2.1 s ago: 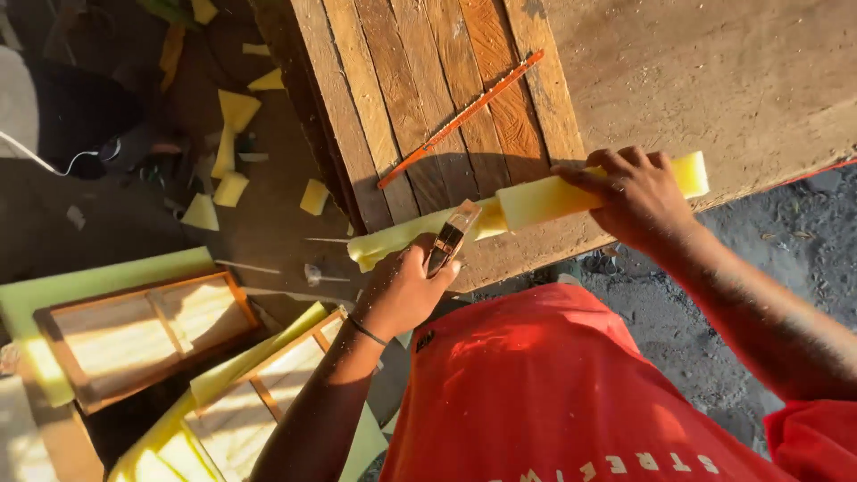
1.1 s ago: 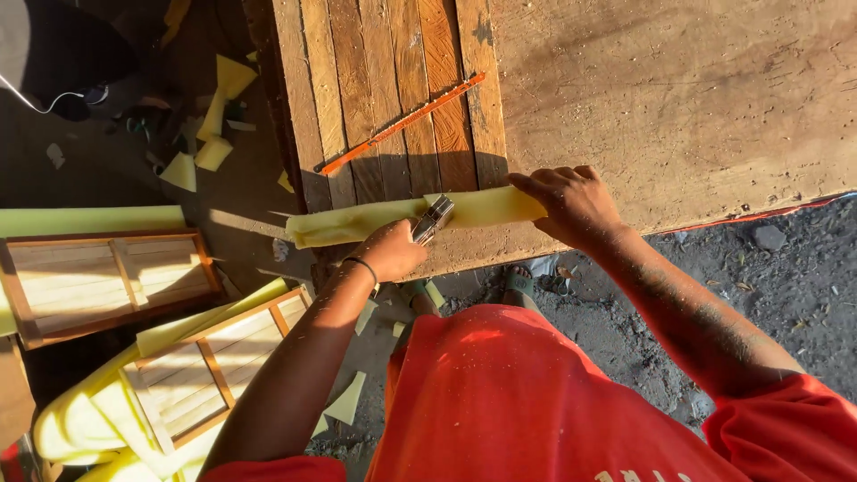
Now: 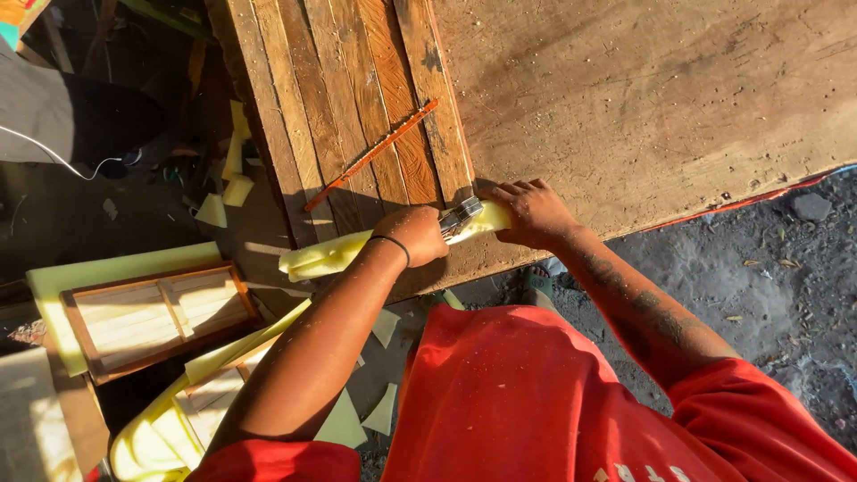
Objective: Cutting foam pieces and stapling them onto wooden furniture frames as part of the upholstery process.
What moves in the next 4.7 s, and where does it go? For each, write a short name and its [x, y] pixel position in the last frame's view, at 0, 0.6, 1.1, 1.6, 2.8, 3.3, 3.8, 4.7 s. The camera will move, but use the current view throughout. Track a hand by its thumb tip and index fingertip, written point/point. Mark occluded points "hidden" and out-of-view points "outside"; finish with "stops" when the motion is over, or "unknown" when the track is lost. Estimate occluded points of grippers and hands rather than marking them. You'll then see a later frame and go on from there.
metal staple gun: [458, 218] [378, 210] stops
orange hacksaw blade: [371, 155] [371, 155] [371, 155] [371, 155] [371, 155] [371, 155] [371, 155] [396, 152]
narrow yellow foam strip: [479, 222] [420, 244] [432, 235] stops
small yellow foam block: hidden hidden hidden [594, 326] hidden hidden outside outside
left hand: [437, 250]/[430, 238] [488, 163]/[474, 139] [495, 154]/[468, 131] [459, 164]/[449, 145] unknown
right hand: [498, 233]/[483, 195] [480, 231]/[499, 229] [536, 286]/[545, 297] [584, 341]/[576, 305] [491, 211]/[507, 184] [506, 215]/[530, 183] unknown

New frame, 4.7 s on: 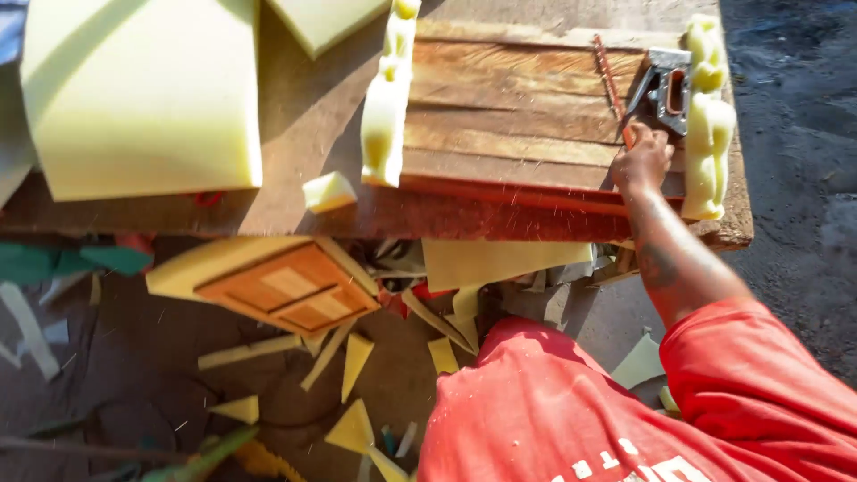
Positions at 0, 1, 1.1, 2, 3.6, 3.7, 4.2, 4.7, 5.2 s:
metal staple gun: [669, 94] [658, 71] [661, 73] [284, 118] [293, 148] stops
orange hacksaw blade: [612, 88] [300, 133] [297, 124] [303, 98] stops
thick yellow foam slab: [328, 19] [328, 19] [328, 19] [328, 19] [634, 112] [588, 90] [559, 106] [562, 89] [541, 91]
large yellow foam sheet: [145, 94] [145, 94] [145, 94] [145, 94] [145, 94] [145, 94] [145, 94] [145, 94] [165, 83]
left hand: [360, 427]/[357, 428] [311, 164]/[306, 171] [298, 154]/[290, 154] [299, 122]/[272, 113] [367, 114]/[370, 117] [373, 112]/[372, 118] [366, 106]/[354, 121] [364, 112]/[346, 126] [150, 166]/[175, 191]
right hand: [627, 149]/[632, 128] [622, 88]/[672, 76] [621, 99]/[669, 77] [458, 145]/[461, 137] unknown

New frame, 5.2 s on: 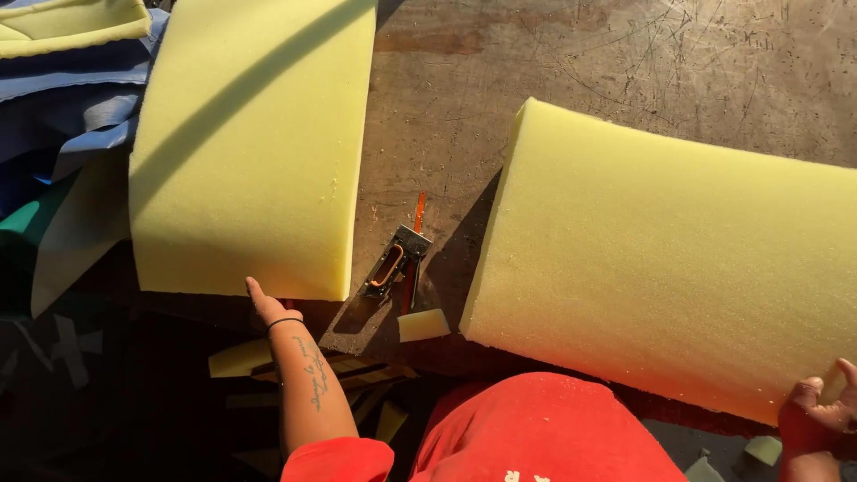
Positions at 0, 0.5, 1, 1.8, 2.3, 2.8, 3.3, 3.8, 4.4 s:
thick yellow foam slab: [683, 261] [673, 265] [684, 273] [710, 283] [665, 286] stops
large yellow foam sheet: [252, 147] [197, 91] [235, 149] [279, 127] stops
left hand: [245, 278]/[262, 294] [154, 130]/[163, 95] [185, 277]/[179, 279] [276, 299]/[276, 290] outside outside outside outside outside
right hand: [819, 381]/[839, 357] [823, 374]/[811, 377] [832, 380]/[810, 398] [801, 373]/[822, 349] outside outside outside outside outside

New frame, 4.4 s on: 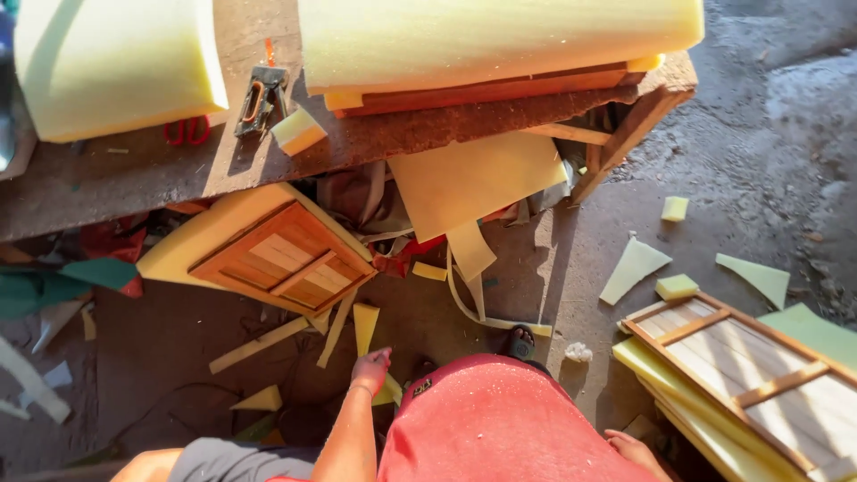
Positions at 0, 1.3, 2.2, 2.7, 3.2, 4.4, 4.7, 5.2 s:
orange hacksaw blade: [270, 56] [270, 56] [270, 56] [270, 56] [270, 56] [270, 56] [270, 56] [274, 28]
thick yellow foam slab: [502, 33] [502, 33] [502, 33] [508, 4] outside outside stops
large yellow foam sheet: [120, 64] outside outside outside outside outside outside outside
left hand: [386, 351]/[393, 348] [126, 57]/[160, 80] outside outside outside [296, 67]/[300, 79] [293, 74]/[281, 77] [295, 79]/[292, 85]
right hand: [608, 435]/[601, 428] [484, 180]/[478, 175] [494, 108]/[479, 51] [503, 107]/[490, 53] outside [529, 18]/[560, 6] outside [601, 16]/[638, 9]

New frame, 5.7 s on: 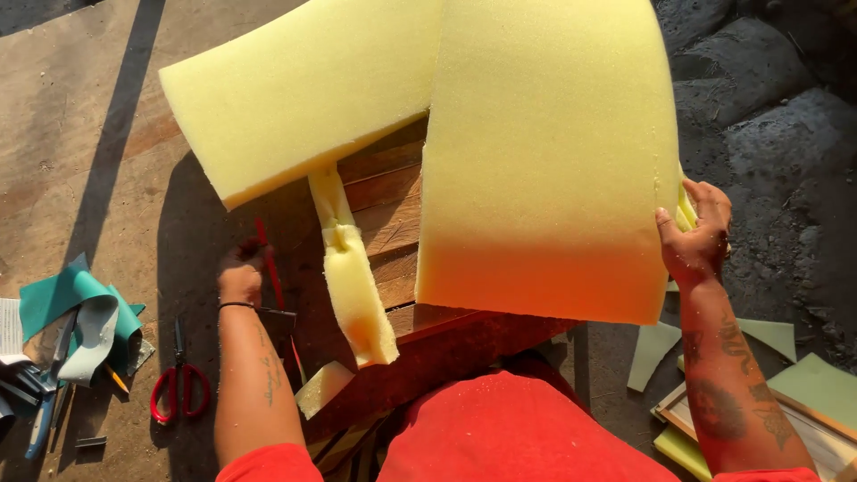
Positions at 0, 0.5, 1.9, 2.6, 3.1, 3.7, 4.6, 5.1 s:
orange hacksaw blade: [273, 278] [488, 138] [499, 150] [775, 244] [672, 87] [533, 99] outside [568, 153]
large yellow foam sheet: [549, 154] [545, 135] [545, 135] [545, 135] [547, 102] [354, 138] outside [92, 270]
rectangular yellow foam pad: hidden hidden hidden [525, 259] [511, 260] [511, 257] [550, 242] [550, 242]
left hand: [252, 244]/[243, 248] [410, 207]/[394, 199] [443, 231]/[440, 170] [437, 227]/[434, 164] [628, 303]/[629, 253] [627, 311]/[627, 246] outside [148, 367]/[149, 411]
right hand: [661, 216]/[682, 186] [510, 228]/[474, 220] [511, 202]/[500, 207] [853, 263]/[814, 254] [630, 160]/[640, 159] unknown

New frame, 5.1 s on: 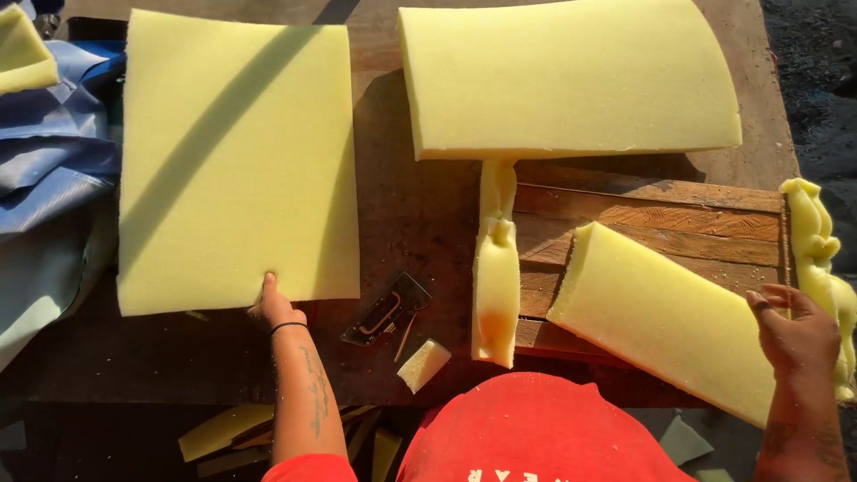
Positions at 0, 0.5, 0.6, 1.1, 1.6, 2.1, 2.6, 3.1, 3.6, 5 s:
orange hacksaw blade: [785, 254] [835, 254] [827, 226] [770, 249] [583, 322] [359, 300] [367, 297] stops
large yellow foam sheet: [238, 161] [269, 184] stops
rectangular yellow foam pad: [666, 321] [652, 293] [653, 279] [651, 269] [667, 278] stops
long thin foam offcut: hidden hidden hidden hidden hidden [522, 394] [522, 394] [522, 394] [526, 398] outside
left hand: [267, 272]/[245, 311] [574, 274]/[528, 236] [583, 273]/[535, 234] [577, 249]/[531, 220] [653, 344]/[657, 351] [350, 284]/[339, 287] outside outside [514, 399]/[510, 388] outside
right hand: [743, 296]/[754, 293] [786, 310]/[798, 303] [779, 288]/[794, 279] [771, 277]/[775, 272] [672, 392]/[653, 372] outside outside outside outside outside

